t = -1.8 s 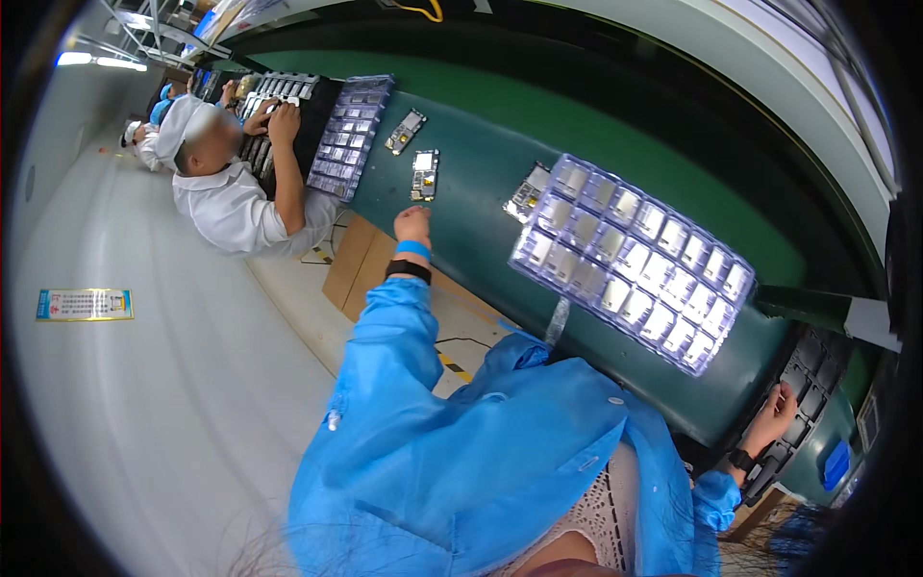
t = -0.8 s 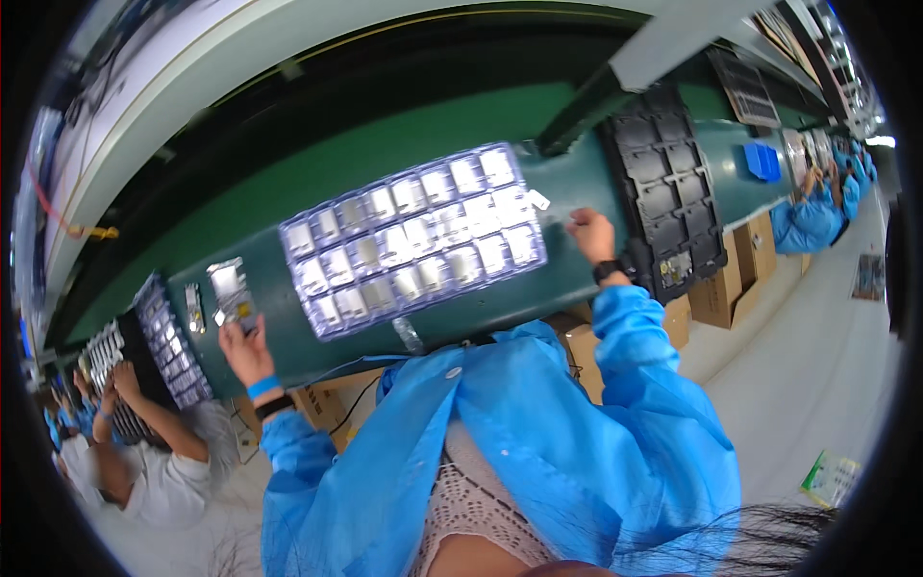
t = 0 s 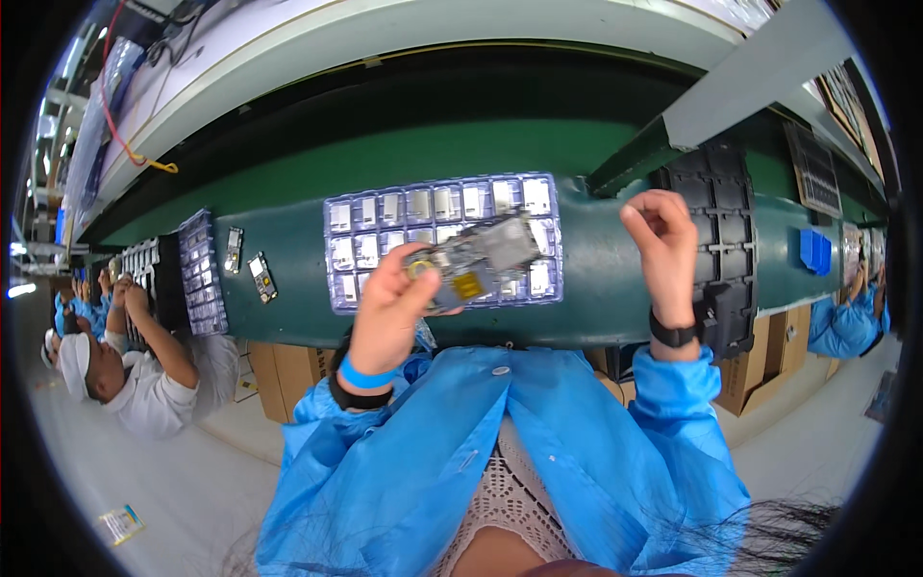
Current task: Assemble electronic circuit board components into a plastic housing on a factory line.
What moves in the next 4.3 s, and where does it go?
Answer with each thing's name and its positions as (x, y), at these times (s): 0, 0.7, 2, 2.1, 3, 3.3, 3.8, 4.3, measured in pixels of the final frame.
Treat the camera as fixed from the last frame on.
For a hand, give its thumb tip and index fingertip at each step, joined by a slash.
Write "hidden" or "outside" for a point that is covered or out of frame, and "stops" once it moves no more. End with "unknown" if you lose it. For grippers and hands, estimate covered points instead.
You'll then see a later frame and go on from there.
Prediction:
circuit board with yellow ring: (473, 260) (508, 264) (506, 251) (507, 248) (507, 248) (519, 256) (549, 271) (621, 281)
small metal shield cover: hidden (501, 259) (507, 249) (508, 250) (503, 256) (507, 264) (535, 271) hidden
left hand: (432, 274)/(433, 248) (478, 282)/(479, 243) (485, 267)/(483, 237) (486, 266)/(483, 238) (483, 263)/(476, 249) (485, 272)/(476, 252) (522, 275)/(510, 255) (584, 277)/(576, 250)
right hand: (623, 215)/(628, 208) (528, 253)/(529, 241) (526, 238)/(531, 230) (525, 239)/(532, 230) (523, 252)/(547, 223) (536, 240)/(569, 190) (557, 266)/(577, 246) (647, 280)/(653, 267)

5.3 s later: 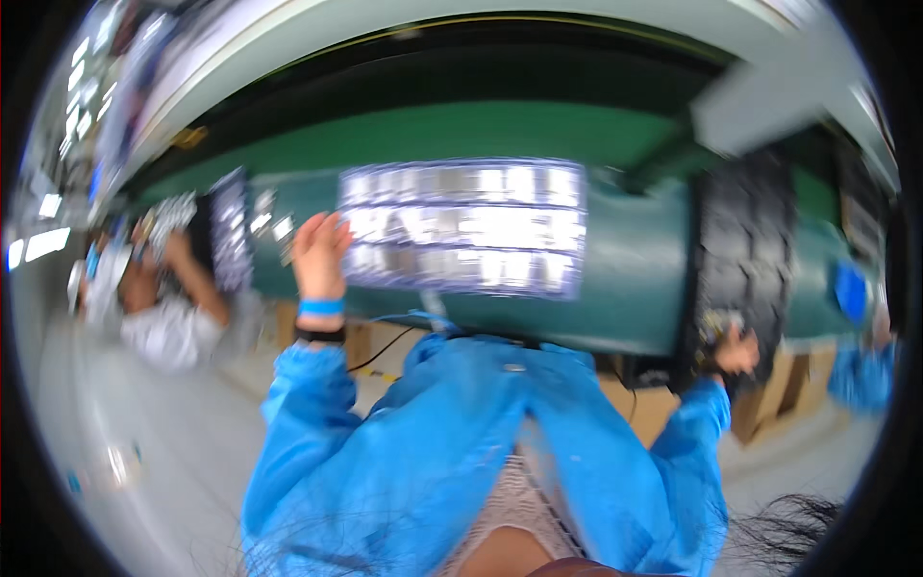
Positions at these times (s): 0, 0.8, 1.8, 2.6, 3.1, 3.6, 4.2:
circuit board with yellow ring: (283, 228) (294, 242) (386, 257) (476, 293) (477, 291) (475, 284) (475, 274)
small metal shield cover: hidden hidden (473, 231) (477, 286) (479, 284) (474, 283) (467, 280)
left hand: (327, 222)/(324, 215) (306, 252)/(284, 277) (358, 272)/(362, 241) (448, 307)/(460, 270) (449, 305)/(460, 270) (453, 295)/(457, 267) (449, 284)/(450, 264)
right hand: (735, 325)/(751, 330) (669, 264)/(688, 254) (473, 236)/(470, 223) (498, 283)/(503, 273) (500, 278)/(507, 271) (493, 278)/(503, 271) (487, 278)/(504, 269)

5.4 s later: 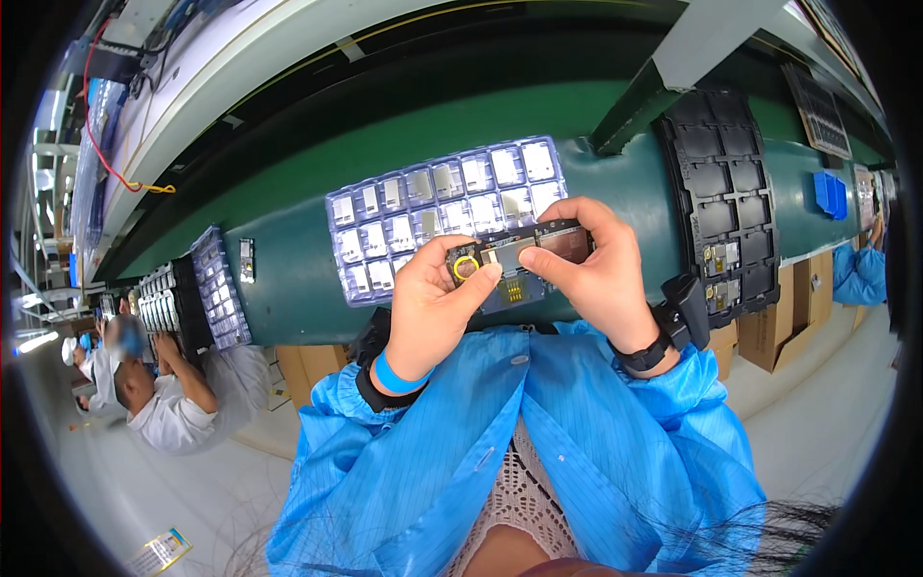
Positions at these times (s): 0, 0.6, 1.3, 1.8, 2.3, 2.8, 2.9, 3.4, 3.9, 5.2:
circuit board with yellow ring: (516, 260) (672, 217) (706, 224) (720, 221) stops
circuit board with yellow ring: (247, 261) (247, 261) (247, 261) (247, 261) (259, 256) (266, 255) (264, 259) (245, 265) (337, 252) (469, 250)
small metal shield cover: hidden hidden hidden hidden hidden hidden hidden hidden (448, 214) (479, 238)
left hand: (495, 267)/(486, 245) (527, 243)/(517, 210) (335, 251)/(329, 245) (273, 281)/(272, 286) (263, 269)/(253, 279) (271, 267)/(258, 272) (265, 271)/(257, 275) (231, 287)/(239, 274) (307, 283)/(307, 260) (460, 269)/(461, 230)
right hand: (532, 257)/(544, 229) (704, 214)/(705, 201) (719, 225)/(735, 210) (719, 208)/(737, 202) (697, 247)/(711, 234) (663, 232)/(675, 213) (630, 217)/(639, 195) (457, 226)/(456, 214) (459, 208)/(455, 195) (496, 226)/(498, 218)

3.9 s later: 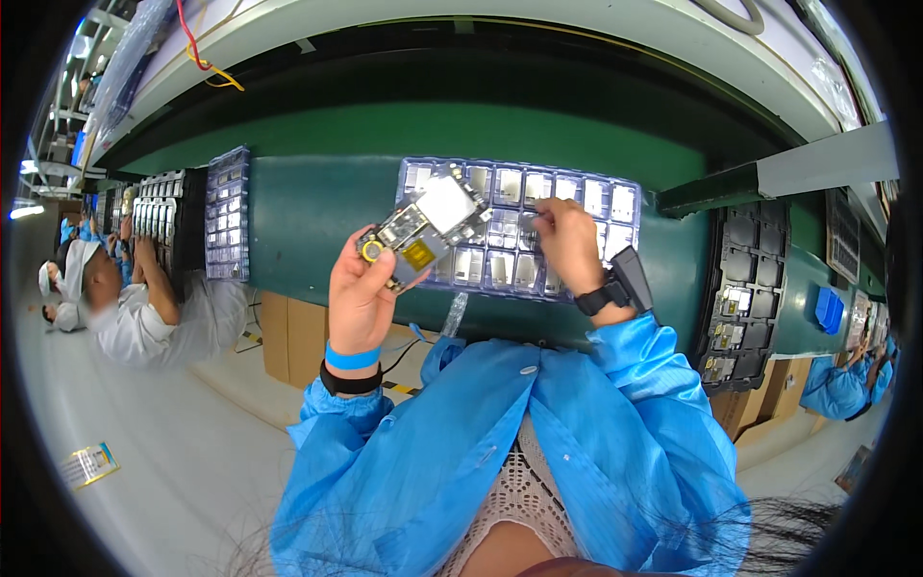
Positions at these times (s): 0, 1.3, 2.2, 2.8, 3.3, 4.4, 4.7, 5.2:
circuit board with yellow ring: (425, 228) (593, 277) (602, 277) (613, 270) (625, 274) (640, 298) (644, 292) (761, 279)
small metal shield cover: (531, 224) (589, 266) (595, 268) (597, 275) (602, 276) (620, 292) hidden hidden
left hand: (385, 252)/(385, 225) (566, 290)/(573, 252) (571, 291)/(578, 256) (580, 277)/(575, 264) (583, 279)/(579, 271) (610, 298)/(602, 280) (630, 292)/(625, 275) (645, 272)/(639, 244)
right hand: (543, 222)/(543, 208) (610, 260)/(611, 253) (615, 263)/(614, 256) (615, 273)/(626, 267) (617, 279)/(647, 259) (640, 298)/(658, 277) (651, 302)/(670, 279) (763, 286)/(768, 277)

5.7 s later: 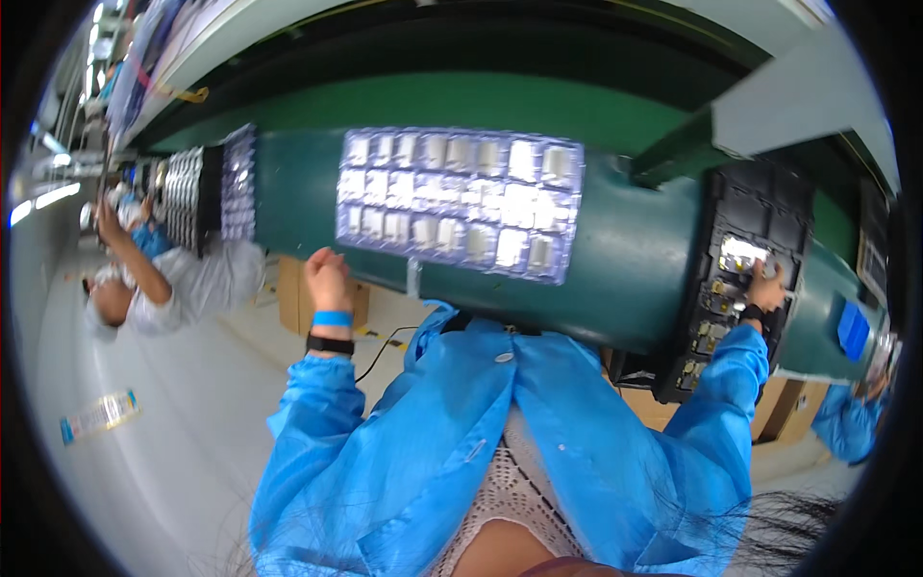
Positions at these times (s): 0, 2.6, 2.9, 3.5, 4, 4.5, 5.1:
clear plastic wrap: (414, 277) (417, 264) (370, 325) (338, 329) (331, 323) (508, 367) (590, 465)
blue coiled grounding cord: hidden (449, 302) hidden hidden hidden (504, 396) (577, 398)
left hand: (336, 256)/(326, 249) (417, 261)/(421, 265) (365, 318)/(375, 319) (330, 363)/(338, 294) (293, 334)/(313, 313) (477, 358)/(485, 347) (561, 441)/(578, 417)
right hand: (759, 261)/(773, 266) (449, 270)/(461, 258) (381, 305)/(369, 293) (391, 337)/(379, 331) (409, 344)/(410, 331) (501, 430)/(513, 415) (541, 403)/(564, 382)

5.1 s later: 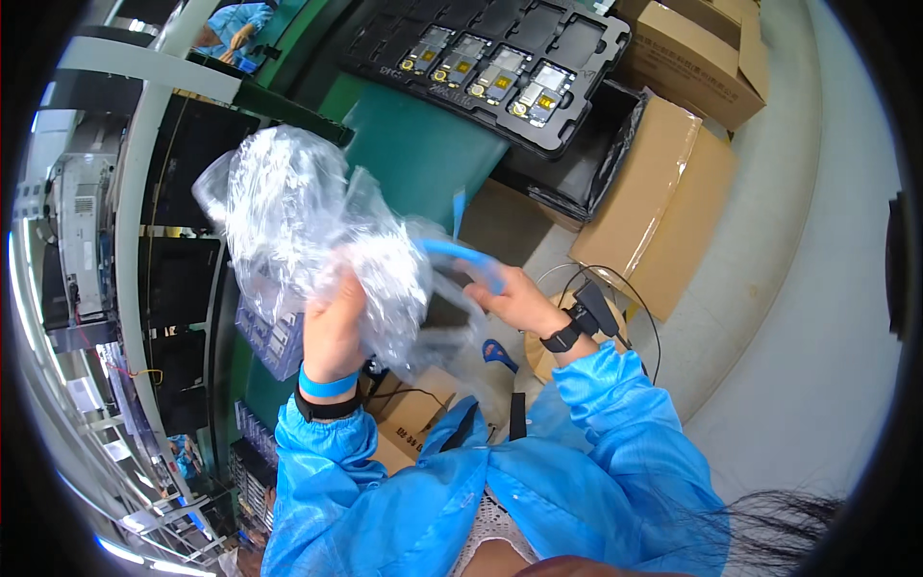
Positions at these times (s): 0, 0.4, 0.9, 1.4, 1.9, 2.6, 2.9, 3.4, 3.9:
clear plastic wrap: (325, 238) (272, 305) (454, 314) (579, 249) (640, 138) (556, 182) (556, 182) (556, 182) hidden
blue coiled grounding cord: (454, 252) (468, 290) (438, 382) (421, 431) (411, 459) (408, 397) (421, 375) (462, 433) (432, 416)
left hand: (350, 272)/(363, 246) (194, 291)/(202, 276) (482, 341)/(474, 281) (474, 342)/(467, 294) (425, 475)/(416, 487) (396, 430)/(408, 435) (395, 424)/(408, 430) (429, 472)/(439, 478) (401, 486)/(406, 489)
right hand: (467, 300)/(463, 265) (694, 239)/(682, 237) (473, 278)/(456, 258) (605, 234)/(596, 225) (576, 150)/(577, 153) (582, 150)/(585, 144) (587, 146)/(591, 143) (441, 383)/(440, 390) (443, 334)/(434, 332)

